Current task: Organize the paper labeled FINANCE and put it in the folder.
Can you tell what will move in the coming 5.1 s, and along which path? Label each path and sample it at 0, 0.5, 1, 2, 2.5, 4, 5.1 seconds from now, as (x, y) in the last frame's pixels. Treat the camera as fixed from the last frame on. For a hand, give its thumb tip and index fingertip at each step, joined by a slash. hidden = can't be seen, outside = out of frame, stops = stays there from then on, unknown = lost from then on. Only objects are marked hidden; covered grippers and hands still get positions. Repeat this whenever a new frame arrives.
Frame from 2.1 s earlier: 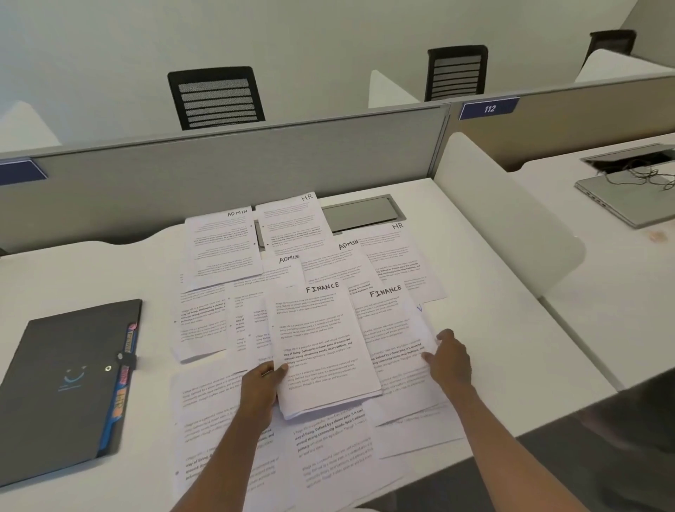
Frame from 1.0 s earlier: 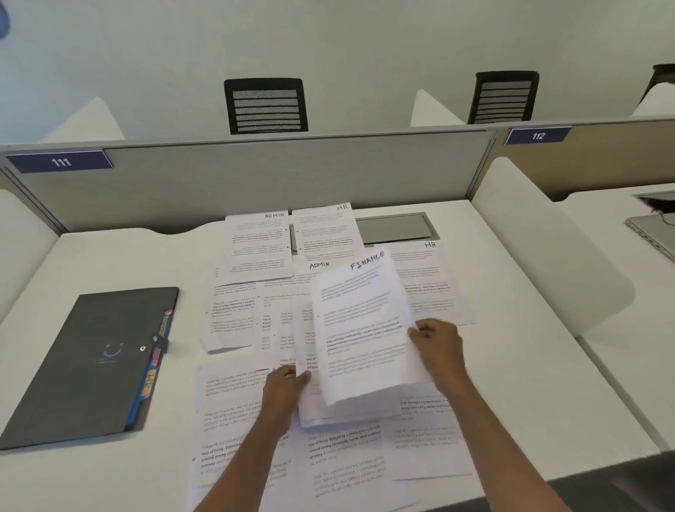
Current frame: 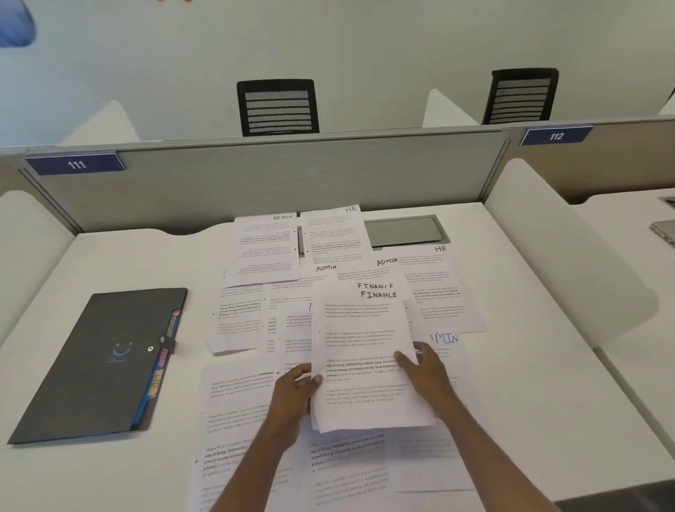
stack of FINANCE papers: (364, 350) (407, 371) (436, 373) (411, 353) (386, 360) (353, 323) (347, 332)
sheet with black FINANCE label: (369, 360) (412, 378) (440, 379) hidden hidden hidden hidden
sheet with blue FINANCE label: (297, 343) (297, 343) (349, 353) (460, 330) (460, 338) (364, 342) (322, 345)
left hand: (322, 378)/(321, 370) (356, 392)/(361, 398) (375, 409)/(346, 368) (403, 368)/(389, 346) (425, 384)/(406, 360) (328, 319)/(326, 299) (328, 332)/(324, 312)
right hand: (394, 354)/(406, 348) (437, 377)/(435, 371) (465, 382)/(462, 375) (408, 353)/(405, 349) (417, 350)/(412, 348) (382, 321)/(379, 309) (370, 301)/(397, 260)

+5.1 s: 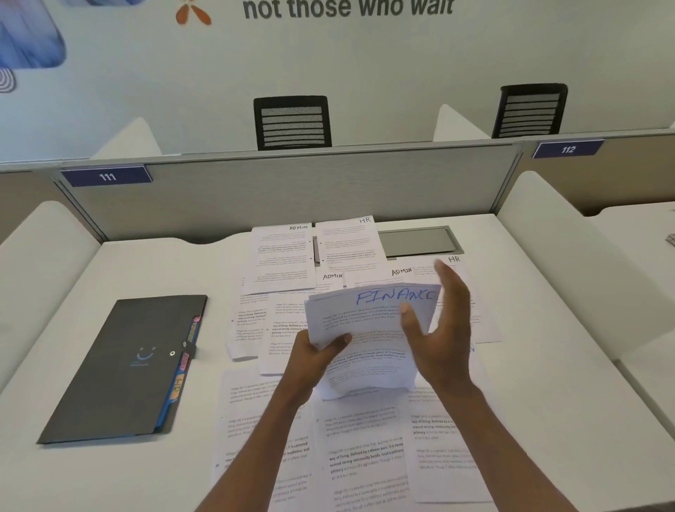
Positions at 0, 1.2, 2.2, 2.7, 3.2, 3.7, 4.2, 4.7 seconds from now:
stack of FINANCE papers: (369, 338) (370, 327) (357, 327) (284, 339) (246, 348) (229, 364) (222, 367) (210, 354)
sheet with blue FINANCE label: (369, 338) (370, 327) (357, 327) (284, 339) (246, 348) (229, 364) (222, 367) (210, 354)
dark gray expanding folder: (132, 364) (132, 364) (132, 364) (132, 364) (132, 364) (125, 366) (117, 366) (114, 364)
left hand: (349, 337)/(345, 319) (348, 327)/(346, 310) (321, 366)/(322, 360) (162, 361)/(172, 352) (179, 377)/(143, 356) (161, 384)/(152, 341) (174, 388)/(142, 356) (136, 376)/(150, 343)
right hand: (393, 307)/(419, 267) (391, 337)/(390, 325) (380, 338)/(378, 325) (306, 351)/(308, 341) (263, 362)/(267, 353) (249, 375)/(253, 366) (242, 377)/(249, 366) (229, 360)/(236, 351)

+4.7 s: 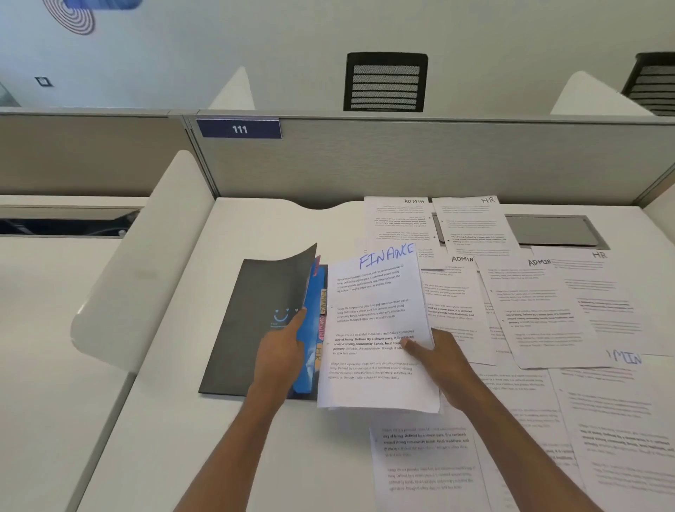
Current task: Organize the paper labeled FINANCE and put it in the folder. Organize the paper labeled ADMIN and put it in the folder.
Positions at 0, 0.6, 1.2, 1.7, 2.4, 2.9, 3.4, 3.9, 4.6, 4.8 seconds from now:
stack of FINANCE papers: (377, 330) (332, 312) (318, 315) (311, 315) (314, 313) (318, 309) hidden hidden hidden hidden
sheet with blue FINANCE label: (377, 330) (332, 312) (318, 315) (311, 315) (314, 313) (318, 309) hidden hidden hidden hidden
dark gray expanding folder: (265, 325) (259, 320) (261, 319) (268, 322) (279, 318) (276, 319) (275, 325) (270, 319) stops
left hand: (290, 340)/(299, 309) (282, 321)/(280, 292) (284, 325)/(287, 293) (286, 328)/(289, 302) (300, 320)/(301, 298) (309, 319)/(306, 300) (317, 340)/(315, 324) (352, 344)/(351, 336) (424, 279)/(417, 267) (419, 273)/(409, 254)
right hand: (402, 340)/(401, 331) (354, 308)/(354, 299) (333, 319)/(330, 311) (307, 323)/(311, 313) (314, 326)/(311, 326) (317, 337)/(319, 333) (336, 355)/(330, 357) (414, 342)/(407, 335) (463, 262)/(461, 261) (447, 248)/(449, 241)

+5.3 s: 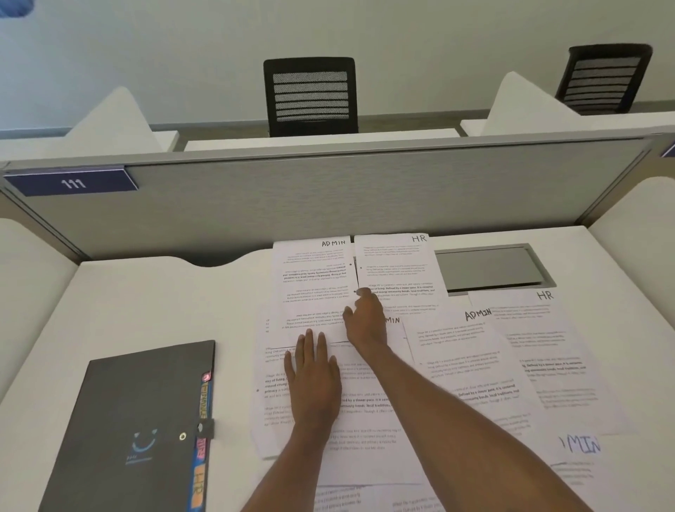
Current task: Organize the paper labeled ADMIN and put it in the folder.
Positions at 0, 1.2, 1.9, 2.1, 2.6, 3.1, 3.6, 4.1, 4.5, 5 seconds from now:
sheet with black ADMIN label: (312, 289) (364, 332) (422, 422) (425, 422) (427, 426) (427, 425) (392, 442) (424, 431) (433, 431) (469, 505)
sheet with black ADMIN label: (477, 369) (477, 369) (477, 369) (477, 369) (486, 376) (505, 350) (457, 372) (418, 415) (425, 413) (460, 486)
left hand: (329, 356)/(319, 333) (305, 369)/(308, 367) (375, 439)/(377, 443) (377, 440)/(378, 450) (379, 441)/(383, 444) (379, 440)/(381, 444) (373, 436)/(379, 439) (380, 439)/(384, 436) (382, 445)/(383, 433) (413, 507)/(418, 501)
right hand: (351, 308)/(361, 294) (421, 375)/(419, 371) (525, 437)/(525, 433) (529, 422)/(538, 411) (514, 410)/(543, 394) (593, 363)/(582, 364) (536, 402)/(536, 404) (484, 433)/(484, 437) (509, 455)/(516, 439) outside

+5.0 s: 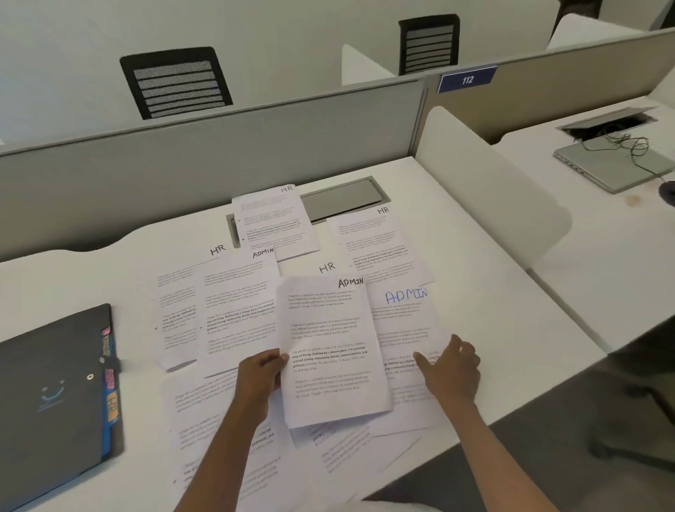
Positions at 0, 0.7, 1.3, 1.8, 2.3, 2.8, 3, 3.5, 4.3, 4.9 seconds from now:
sheet with black ADMIN label: (332, 353) (338, 364) (333, 366) hidden hidden hidden hidden hidden hidden hidden
sheet with black ADMIN label: (332, 348) (338, 360) (331, 363) hidden hidden hidden hidden hidden hidden hidden
sheet with blue ADMIN label: (411, 357) (413, 347) (395, 307) (346, 364) (342, 352) (362, 306) (361, 303) (360, 305) (383, 273) hidden
sheet with black ADMIN label: (238, 308) (238, 308) (238, 308) (238, 308) (238, 308) (238, 308) (242, 305) (240, 299) (344, 311) (367, 304)
left hand: (286, 360)/(290, 356) (291, 372)/(295, 367) (295, 374)/(301, 371) (285, 369)/(296, 381) (297, 370)/(301, 359) (289, 317)/(281, 316) (292, 307)/(263, 310) (276, 304)/(275, 308) (384, 306)/(379, 299) (403, 306)/(401, 301)
right hand: (416, 356)/(453, 341) (448, 335)/(445, 340) (436, 288)/(434, 285) (395, 356)/(386, 351) (380, 346)/(391, 334) (391, 308)/(388, 306) (391, 302)/(387, 301) (392, 304)/(387, 302) (391, 305)/(385, 302) (407, 295)/(393, 300)

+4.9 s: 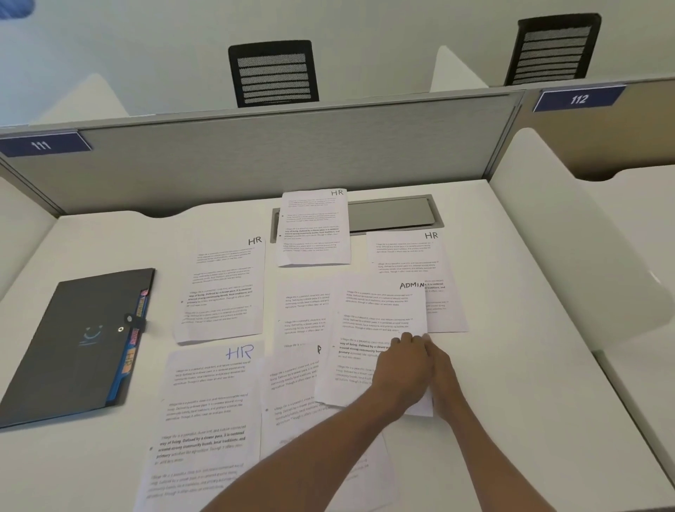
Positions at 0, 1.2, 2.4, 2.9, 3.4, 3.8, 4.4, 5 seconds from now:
sheet with black ADMIN label: (372, 340) (388, 362) (331, 318) (306, 290) (306, 286) (299, 251) hidden hidden
sheet with large black ADMIN label: (301, 406) (305, 455) (189, 343) (259, 369) (263, 368) (237, 350) (181, 353) (197, 350)
left hand: (413, 353)/(414, 345) (271, 387)/(259, 365) (189, 278)/(201, 267) (255, 312)/(258, 309) (249, 321)/(249, 311) (259, 311)/(265, 305) (264, 299)/(272, 282) (278, 305)/(279, 289)
right hand: (423, 341)/(406, 342) (424, 378)/(421, 367) (332, 355)/(332, 351) (329, 354)/(336, 365) (332, 355)/(329, 350) (340, 337)/(336, 332) (326, 304)/(331, 289) (328, 306)/(334, 293)

